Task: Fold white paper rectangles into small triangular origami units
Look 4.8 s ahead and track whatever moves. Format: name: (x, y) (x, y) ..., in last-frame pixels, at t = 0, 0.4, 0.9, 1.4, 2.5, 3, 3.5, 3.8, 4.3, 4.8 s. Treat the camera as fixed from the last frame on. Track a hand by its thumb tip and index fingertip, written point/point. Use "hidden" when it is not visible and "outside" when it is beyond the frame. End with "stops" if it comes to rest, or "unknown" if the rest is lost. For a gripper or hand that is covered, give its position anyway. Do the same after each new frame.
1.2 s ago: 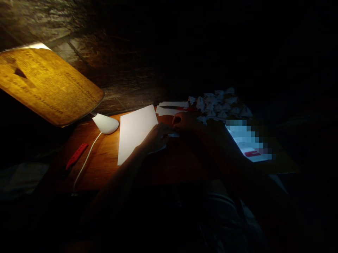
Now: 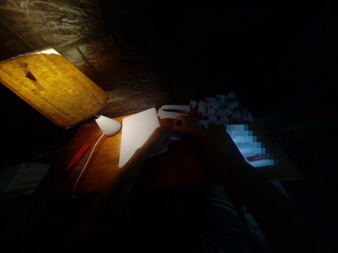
left hand: (170, 139)/(178, 137) (169, 140)/(178, 137) (170, 140)/(180, 136) (169, 140)/(178, 137) (169, 140)/(178, 137) (168, 139)/(179, 137) (163, 138)/(173, 135) (168, 135)/(175, 133) (170, 136)/(170, 134) (166, 133)/(169, 135)

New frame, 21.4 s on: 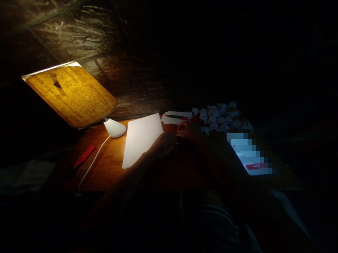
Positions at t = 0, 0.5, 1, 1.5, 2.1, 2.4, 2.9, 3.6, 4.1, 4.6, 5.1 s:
left hand: (173, 143)/(178, 143) (173, 143)/(179, 143) (173, 143)/(179, 143) (168, 140)/(175, 140) (168, 140)/(177, 138) (169, 139)/(177, 138) (167, 140)/(177, 136) (168, 139)/(177, 137) (168, 139)/(178, 137) (167, 140)/(178, 139) (168, 140)/(177, 140)

